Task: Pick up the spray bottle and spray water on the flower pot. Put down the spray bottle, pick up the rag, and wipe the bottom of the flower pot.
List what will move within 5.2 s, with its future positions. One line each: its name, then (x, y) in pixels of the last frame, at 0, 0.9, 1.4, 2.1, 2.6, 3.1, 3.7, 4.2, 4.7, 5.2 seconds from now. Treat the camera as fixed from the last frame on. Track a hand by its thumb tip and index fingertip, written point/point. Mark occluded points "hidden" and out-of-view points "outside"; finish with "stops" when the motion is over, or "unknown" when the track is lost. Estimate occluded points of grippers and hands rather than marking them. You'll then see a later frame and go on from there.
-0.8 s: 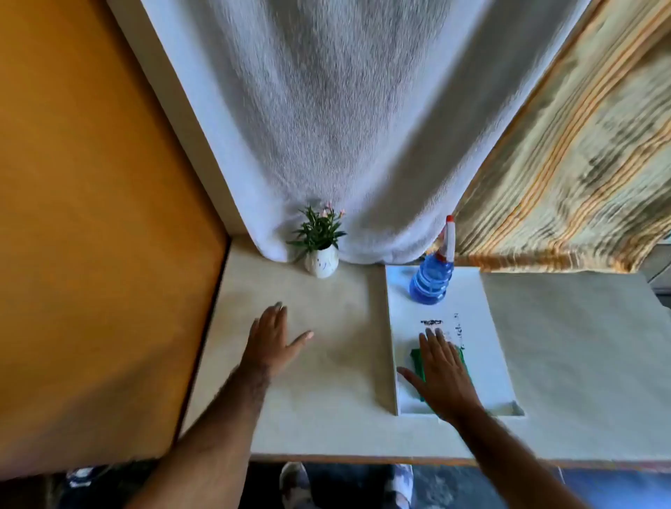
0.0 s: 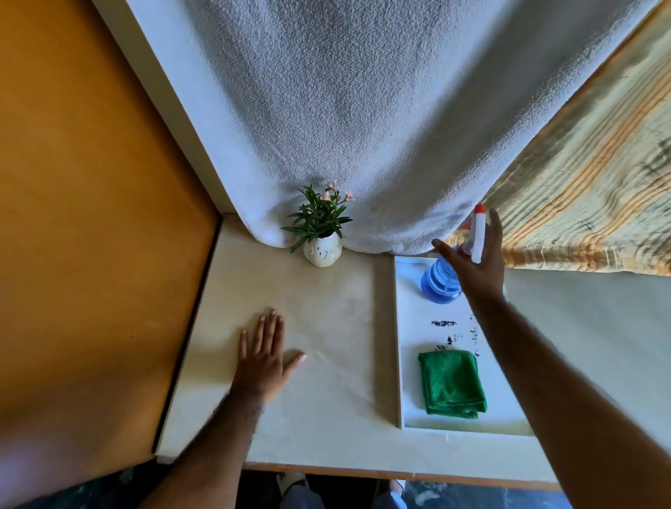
blue spray bottle: (451, 269) (354, 333) (354, 332) (353, 332) (354, 331) (356, 332) (438, 262) (444, 277) stops
right hand: (436, 246)/(481, 214) (330, 287)/(330, 293) (326, 280)/(339, 289) (323, 283)/(334, 292) (331, 284)/(339, 294) (336, 284)/(342, 294) (448, 223)/(450, 219) (443, 241)/(455, 237) (431, 351)/(459, 332) (447, 407)/(440, 362)

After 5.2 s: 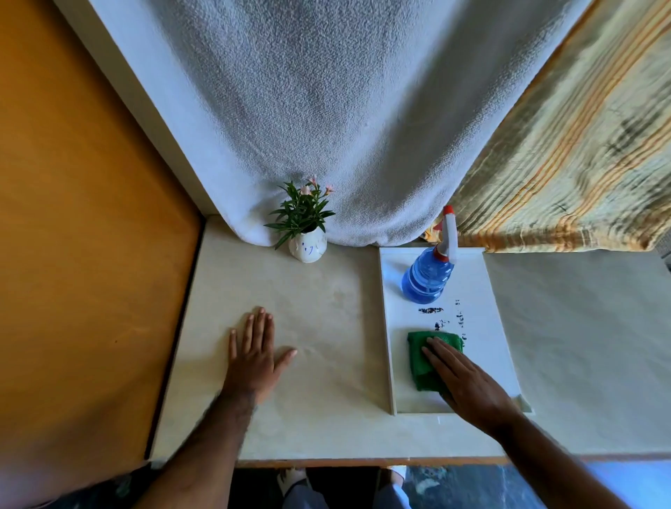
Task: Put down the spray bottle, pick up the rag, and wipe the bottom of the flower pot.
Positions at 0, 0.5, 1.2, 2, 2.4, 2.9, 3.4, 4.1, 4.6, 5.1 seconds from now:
folded green rag: (433, 360) (364, 332) (280, 253) (284, 259) (283, 257) (283, 254) (279, 254) (291, 244) (290, 247) (318, 273)
right hand: (439, 392)/(429, 349) (395, 344)/(372, 320) (301, 271)/(290, 257) (316, 273)/(291, 264) (309, 267)/(289, 262) (315, 270)/(288, 258) (303, 270)/(283, 260) (319, 262)/(298, 251) (318, 267)/(297, 254) (357, 293)/(331, 269)

